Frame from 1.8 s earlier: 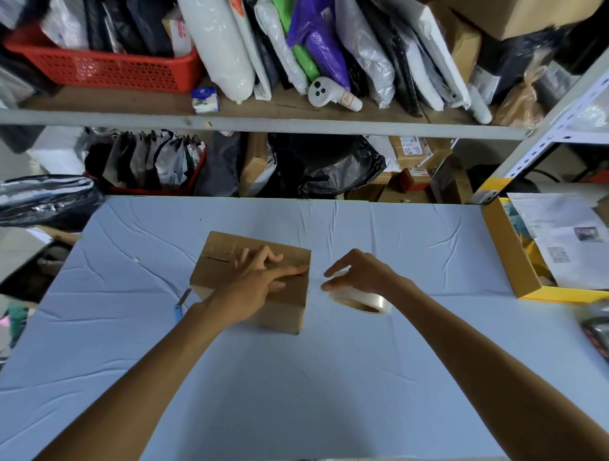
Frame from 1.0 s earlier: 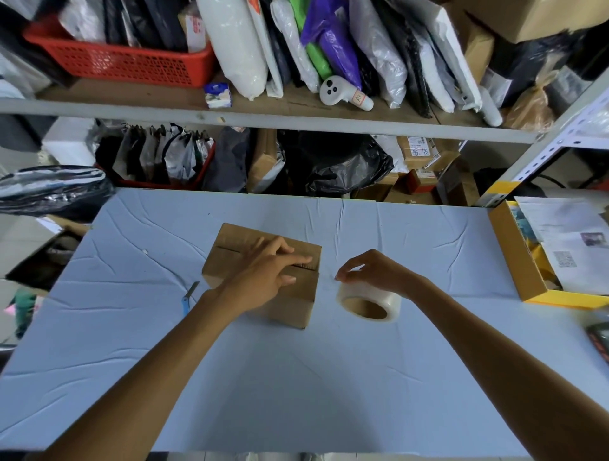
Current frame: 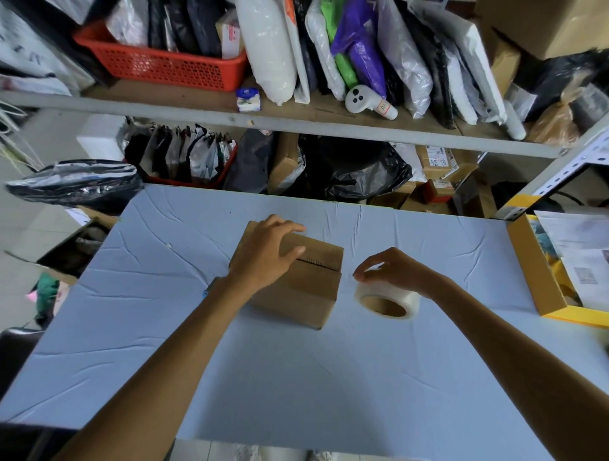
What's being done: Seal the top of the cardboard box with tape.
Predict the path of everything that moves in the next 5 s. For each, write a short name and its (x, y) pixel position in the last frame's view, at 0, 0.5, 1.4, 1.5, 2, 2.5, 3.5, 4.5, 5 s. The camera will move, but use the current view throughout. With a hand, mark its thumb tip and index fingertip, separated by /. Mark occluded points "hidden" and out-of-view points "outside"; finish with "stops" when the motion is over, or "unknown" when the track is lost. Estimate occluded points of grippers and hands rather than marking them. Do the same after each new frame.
small blue-handled knife: (208, 290) (206, 291) (210, 273) (194, 256) (328, 265) (340, 274) (343, 286) stops
left hand: (303, 244)/(306, 225) (208, 297)/(196, 295) (211, 273)/(209, 278) (194, 261)/(197, 259) (332, 257)/(331, 267) (344, 273)/(344, 271) (351, 282)/(348, 281) (356, 285)/(351, 283) (358, 282)/(351, 281)
right hand: (356, 271)/(352, 275) (355, 274)/(352, 277) (355, 272)/(351, 272) (353, 273)/(349, 273) (359, 275)/(356, 275) (364, 273)/(359, 271) (361, 274)/(355, 272) (358, 281)/(355, 276) (367, 280)/(361, 279)

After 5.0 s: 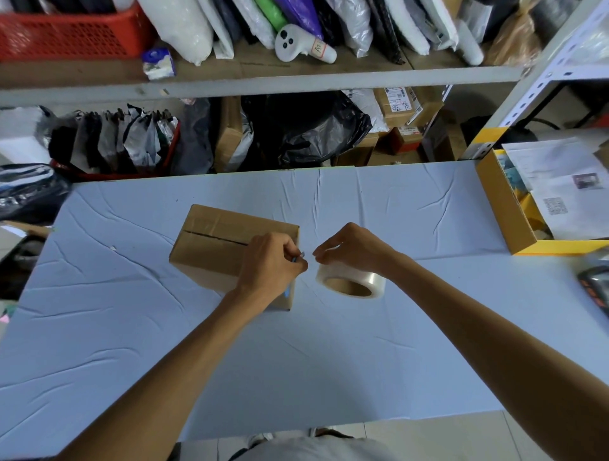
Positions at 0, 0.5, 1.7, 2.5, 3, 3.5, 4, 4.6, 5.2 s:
roll of clear tape: (350, 278) (384, 277) (338, 267) (335, 259) (335, 252) (337, 262) stops
small blue-handled knife: (294, 266) (279, 266) (278, 264) (278, 261) (271, 259) (274, 272) (225, 243) (169, 283) (176, 286)
left hand: (306, 258)/(299, 258) (289, 256)/(285, 256) (287, 259)/(285, 255) (287, 256)/(286, 254) (280, 250)/(279, 247) (291, 256)/(285, 258) (233, 226)/(231, 234) (176, 274)/(175, 271) (182, 276)/(174, 293)
right hand: (318, 254)/(314, 253) (350, 273)/(348, 266) (329, 241)/(336, 248) (319, 252)/(328, 231) (323, 267)/(326, 245) (329, 287)/(324, 261) (298, 240)/(291, 245) (280, 241)/(286, 237) (278, 243)/(283, 238)

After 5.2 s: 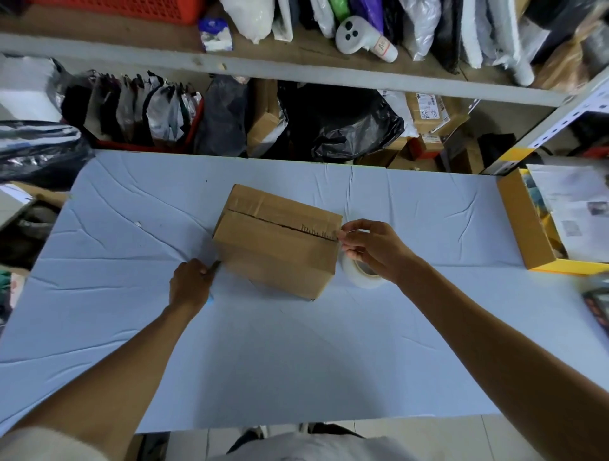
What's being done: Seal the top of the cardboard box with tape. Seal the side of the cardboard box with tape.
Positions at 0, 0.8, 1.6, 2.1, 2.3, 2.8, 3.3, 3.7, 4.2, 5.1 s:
small brown cardboard box: (278, 240) (278, 240) (278, 240) (278, 240) (278, 240) (278, 244) (289, 259) (290, 281) (286, 283) (281, 290)
small blue-handled knife: (213, 270) (202, 278) stops
left hand: (217, 260)/(206, 277) (321, 220)/(296, 192) (344, 250)/(314, 210) (343, 248)/(315, 211) (345, 248)/(315, 214) (328, 231)/(315, 202) (330, 232)/(319, 212) (337, 240)/(309, 224) (330, 246)/(326, 217) (322, 240)/(324, 231)
right hand: (336, 237)/(342, 233) (343, 241)/(346, 235) (344, 241)/(345, 241) (335, 242)/(340, 245) (336, 243)/(341, 247) (339, 247)/(341, 250) (333, 250)/(339, 235) (346, 246)/(334, 229) (336, 253)/(329, 234) (327, 267)/(328, 248)

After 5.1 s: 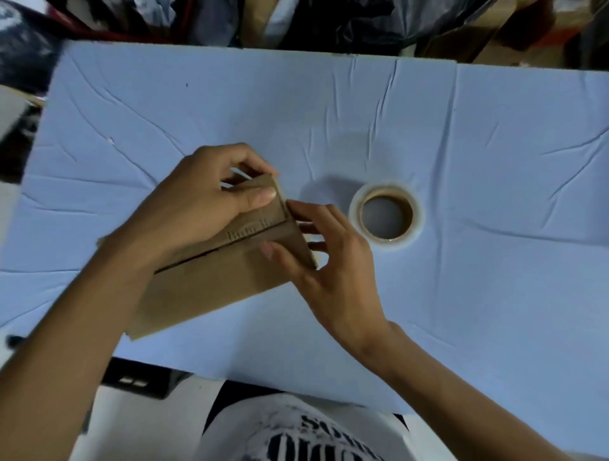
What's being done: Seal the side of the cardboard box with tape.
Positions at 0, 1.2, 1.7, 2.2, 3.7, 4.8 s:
small brown cardboard box: (209, 259) (198, 263) stops
roll of clear tape: (385, 215) (361, 201) (334, 149) (331, 152) (304, 181) (343, 152)
left hand: (276, 190)/(282, 177) (276, 195)/(286, 164) (311, 175)/(316, 93) (308, 146)/(302, 132) (236, 155)/(257, 139) (269, 155)/(285, 133)
right hand: (265, 239)/(287, 203) (355, 235)/(358, 197) (306, 191)/(330, 176) (303, 192)/(320, 165) (276, 193)/(291, 175) (308, 152)/(328, 142)

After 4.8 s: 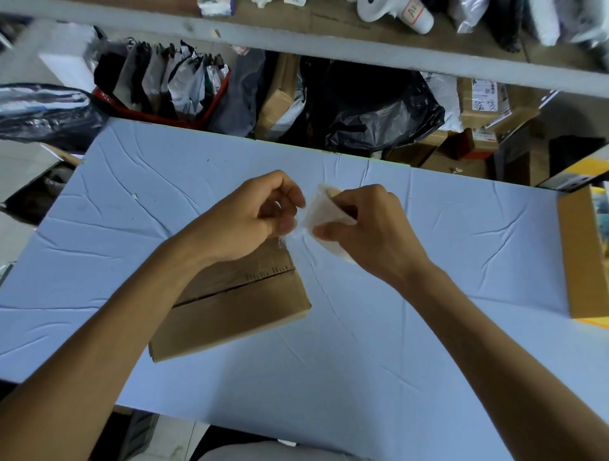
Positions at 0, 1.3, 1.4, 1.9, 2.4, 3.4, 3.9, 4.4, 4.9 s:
roll of clear tape: (336, 223) (332, 227) (332, 227) (339, 221) (336, 222) (335, 231) (358, 263) (349, 280) (352, 330)
left hand: (290, 222)/(304, 211) (309, 196)/(296, 195) (306, 195)/(293, 195) (305, 173)/(299, 143) (306, 183)/(301, 178) (293, 166)/(287, 166) (274, 157)/(277, 155) (268, 168)/(268, 167) (271, 187)/(272, 188)
right hand: (316, 223)/(328, 217) (309, 210)/(327, 182) (309, 208)/(327, 186) (308, 190)/(335, 173) (311, 232)/(332, 189) (310, 249)/(336, 229) (303, 249)/(347, 238) (328, 242)/(352, 272) (319, 279)/(357, 299)

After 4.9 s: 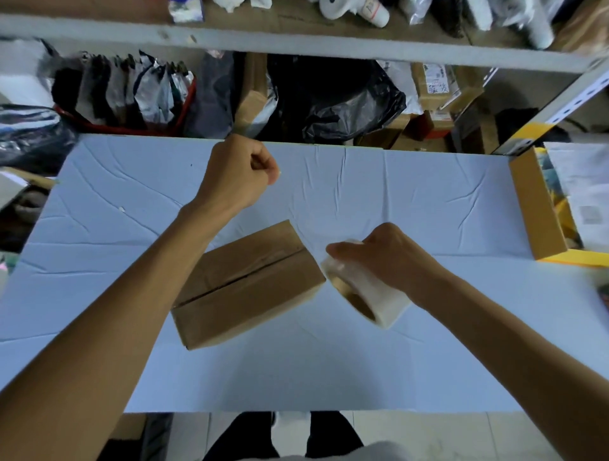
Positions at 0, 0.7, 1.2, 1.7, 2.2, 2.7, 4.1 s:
roll of clear tape: (367, 285) (371, 351) (357, 353) (353, 345) (353, 347) (352, 334) (356, 318)
left hand: (273, 174)/(275, 174) (294, 197)/(296, 197) (291, 213)/(291, 211) (287, 219)/(287, 217) (291, 230)/(289, 220) (300, 233)/(304, 226) (280, 224)/(310, 243)
right hand: (331, 247)/(367, 258) (336, 286)/(380, 304) (326, 292)/(370, 310) (321, 291)/(363, 313) (316, 289)/(365, 310) (316, 286)/(359, 304) (330, 290)/(363, 301)

